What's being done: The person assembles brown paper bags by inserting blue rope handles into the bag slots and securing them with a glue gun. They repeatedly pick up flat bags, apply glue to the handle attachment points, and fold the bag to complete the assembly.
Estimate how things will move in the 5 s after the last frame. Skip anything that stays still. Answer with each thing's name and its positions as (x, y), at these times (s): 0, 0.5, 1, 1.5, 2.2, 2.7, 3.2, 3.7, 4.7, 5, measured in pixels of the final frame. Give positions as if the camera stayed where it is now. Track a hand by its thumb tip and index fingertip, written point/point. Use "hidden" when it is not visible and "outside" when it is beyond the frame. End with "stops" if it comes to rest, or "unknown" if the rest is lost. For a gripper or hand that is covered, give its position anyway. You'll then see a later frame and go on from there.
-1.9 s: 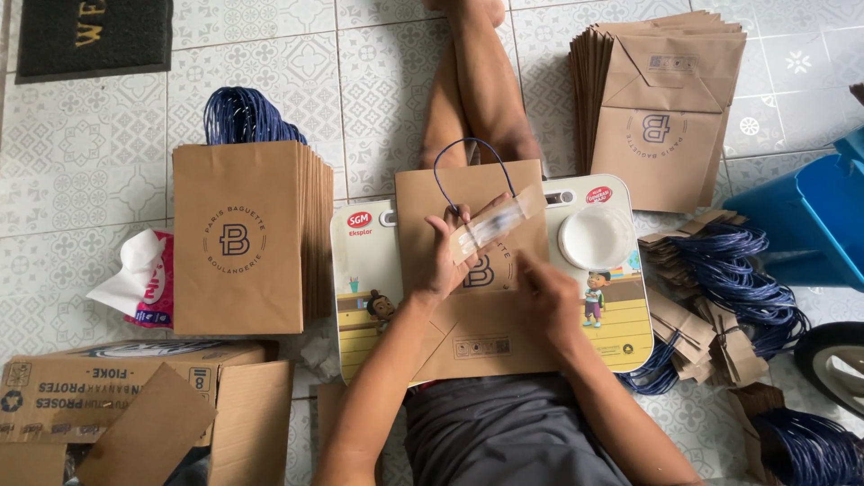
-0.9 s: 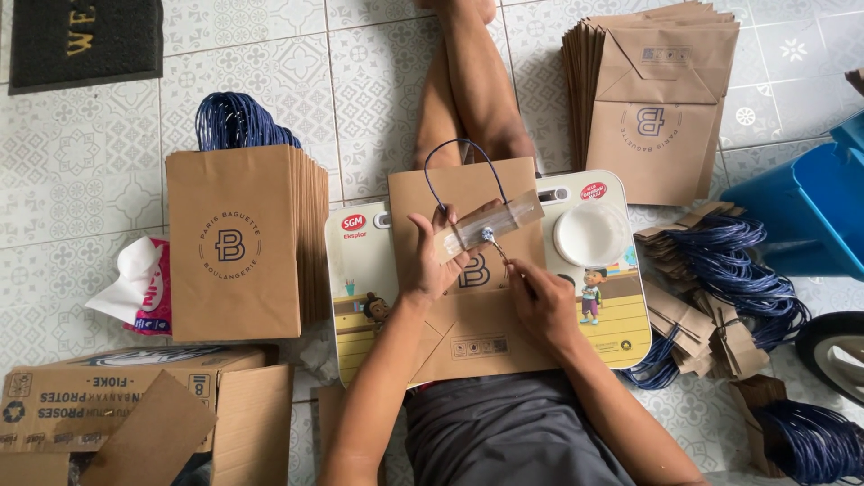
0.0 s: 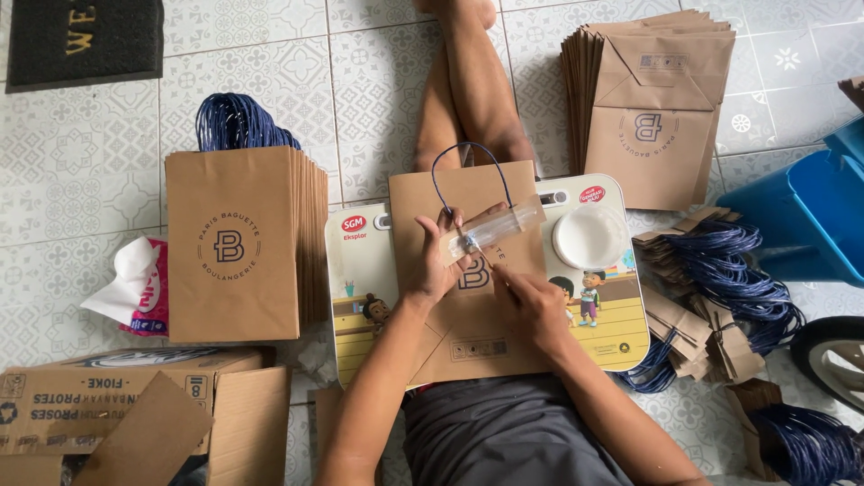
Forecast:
brown paper bag: (470, 277) (470, 277) (470, 277) (470, 277) (470, 277) (470, 277) (470, 277) (471, 278) (436, 307) (443, 302)
blue rope handle with paper strip: (490, 227) (491, 226) (492, 224) (490, 227) (492, 232) (489, 224) (540, 316) (580, 323) (641, 311) (666, 276)
glue toothbrush: (486, 262) (480, 264) (480, 265) (525, 247) (560, 239) (624, 260) stops
left hand: (411, 213)/(455, 221) (414, 212)/(460, 218) (420, 220)/(462, 227) (414, 216)/(460, 228) (409, 214)/(459, 230) (390, 216)/(452, 229) (446, 284)/(509, 313) (401, 309)/(390, 287) (512, 331)/(519, 296) (466, 258)/(472, 225)
right hand: (502, 275)/(497, 269) (494, 282)/(488, 272) (496, 283)/(489, 274) (531, 267)/(525, 256) (568, 256)/(565, 247) (631, 268)/(650, 252) (520, 345)/(527, 285) (571, 350)/(562, 291) (630, 335)/(633, 285) (650, 302)/(655, 247)

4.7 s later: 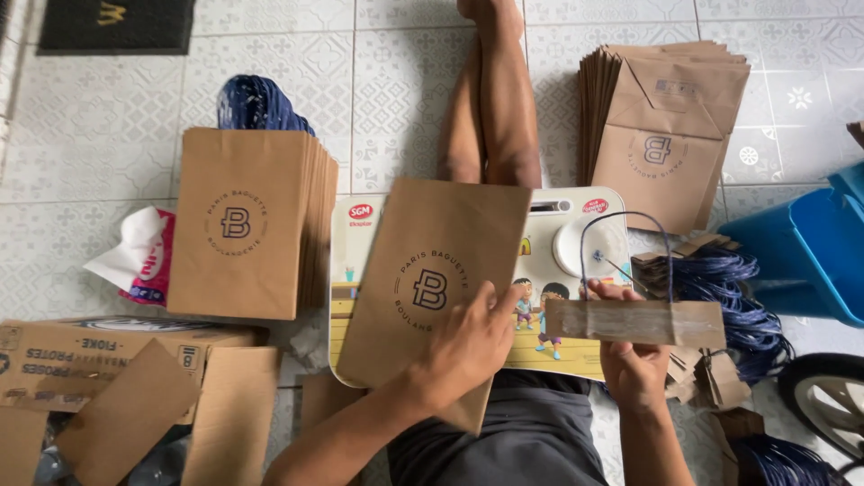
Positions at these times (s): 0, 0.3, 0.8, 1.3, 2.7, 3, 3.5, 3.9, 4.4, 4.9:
brown paper bag: (432, 297) (438, 294) (479, 245) (483, 232) (472, 214) (472, 214) (475, 218) (476, 217) (474, 203) (479, 238)
blue rope handle with paper strip: (632, 317) (659, 287) (630, 135) (526, 51) (485, 149) (482, 152) (483, 160) (483, 159) (476, 138) (479, 167)
left hand: (504, 326)/(515, 293) (466, 253)/(475, 221) (487, 186)/(455, 142) (468, 162)/(476, 164) (461, 158)/(470, 168) (462, 157)/(470, 167) (465, 159)/(470, 168) (469, 159)/(472, 166) (467, 160)/(471, 163) (456, 178)/(447, 172)
right hand: (619, 340)/(627, 292) (641, 311)/(651, 259) (608, 166)/(617, 123) (514, 97)/(519, 71) (497, 162)/(469, 145) (500, 166)/(472, 151) (500, 172)/(468, 158) (494, 169)/(466, 155) (490, 147)/(486, 132) (523, 181)/(515, 175)

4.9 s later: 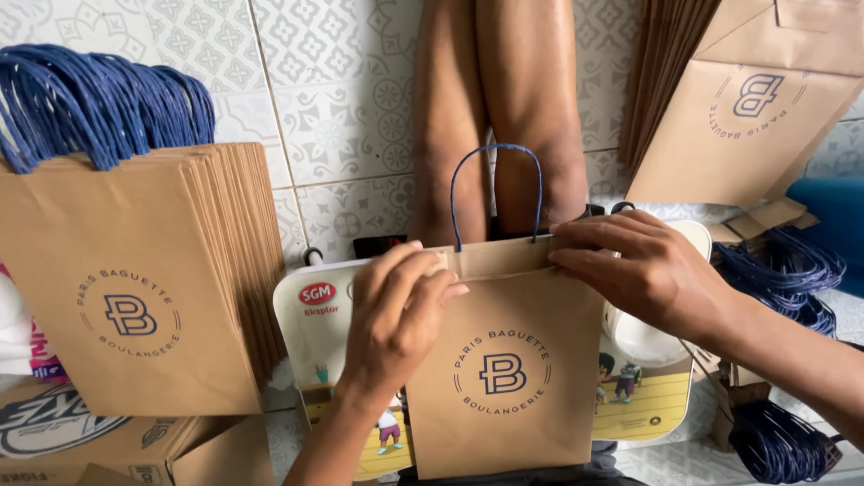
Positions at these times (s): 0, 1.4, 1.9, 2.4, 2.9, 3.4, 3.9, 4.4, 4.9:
brown paper bag: (502, 364) (503, 381) (503, 380) (502, 379) (501, 380) (500, 380) outside (428, 393) (431, 407)
blue rope handle with paper strip: (499, 247) (492, 262) (493, 263) (493, 262) (490, 245) (498, 234) outside (589, 399) (609, 406)
left hand: (463, 277)/(450, 278) (444, 290)/(450, 294) (445, 288)/(451, 292) (431, 292)/(446, 301) (455, 294)/(435, 269) (453, 305)/(439, 281) outside (507, 428)/(510, 378) (500, 402)/(494, 349)
right hand: (569, 266)/(557, 255) (580, 290)/(553, 279) (582, 289)/(549, 276) (589, 288)/(557, 278) (572, 281)/(549, 265) (550, 285)/(551, 270) outside (664, 429)/(653, 423) (503, 436)/(552, 461)

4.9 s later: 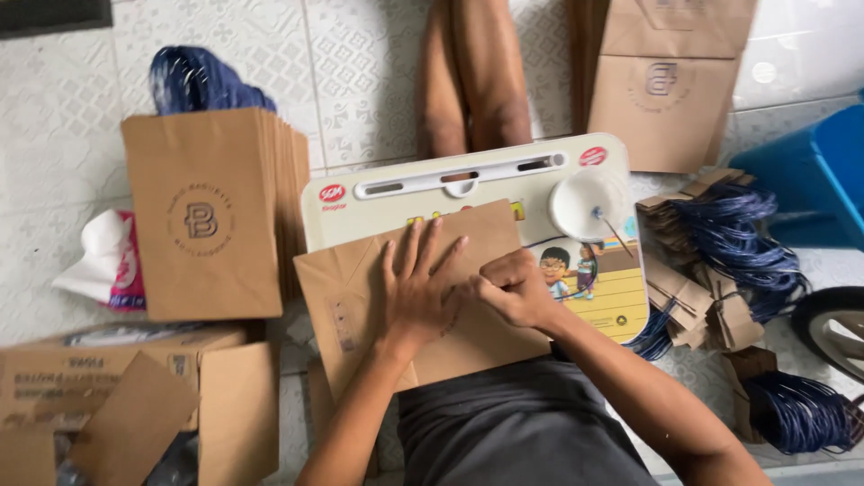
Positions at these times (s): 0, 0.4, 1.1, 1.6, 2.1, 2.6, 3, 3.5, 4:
blue rope handle with paper strip: (567, 277) (556, 257) (554, 248) (566, 266) stops
blue rope handle with paper strip: hidden hidden hidden hidden hidden hidden (675, 287) (724, 290) (768, 289)
left hand: (475, 280)/(468, 236) (473, 282)/(465, 237) (472, 277)/(461, 233) (476, 268)/(468, 231) (519, 268)/(520, 264) (604, 291)/(609, 286) (626, 273)/(634, 272) (740, 277)/(750, 249) (758, 280)/(764, 270)
right hand: (468, 271)/(513, 300) (478, 219)/(509, 252) (490, 262)/(524, 291) (522, 341)/(566, 366) (674, 279)/(681, 270) (677, 292)/(675, 278) (685, 292)/(683, 284) (753, 301)/(755, 282) (770, 288)/(827, 240)

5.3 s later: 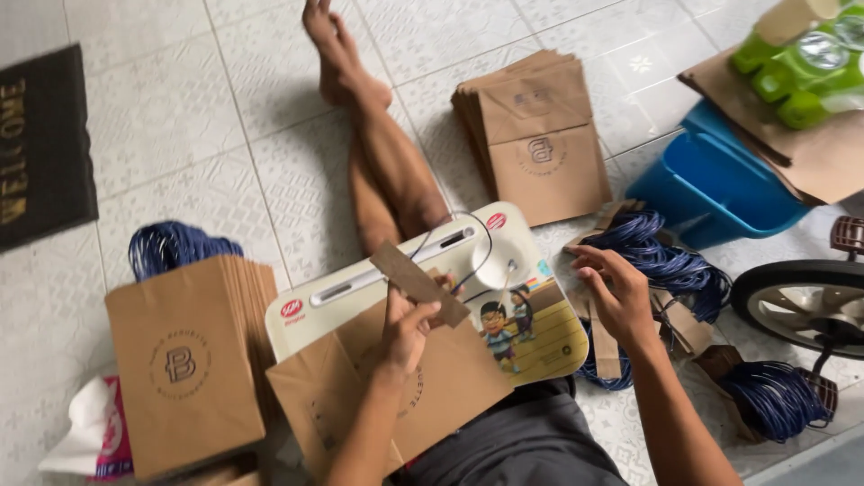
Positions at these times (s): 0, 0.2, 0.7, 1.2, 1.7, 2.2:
blue rope handle with paper strip: (423, 279) (403, 279) (403, 276) (415, 287) (408, 286) (404, 284)
glue toothbrush: (508, 279) (507, 287) (531, 264) (522, 239) (475, 298) (446, 297)
left hand: (439, 304)/(412, 261) (422, 297)/(403, 263) (404, 290)/(407, 252) (434, 301)/(424, 261) (426, 295)/(400, 277) (344, 302)/(397, 274)
right hand: (572, 271)/(568, 251) (513, 323)/(510, 286) (542, 270)/(537, 267) (540, 242)/(531, 235) (494, 311)/(485, 307) (462, 313)/(455, 306)

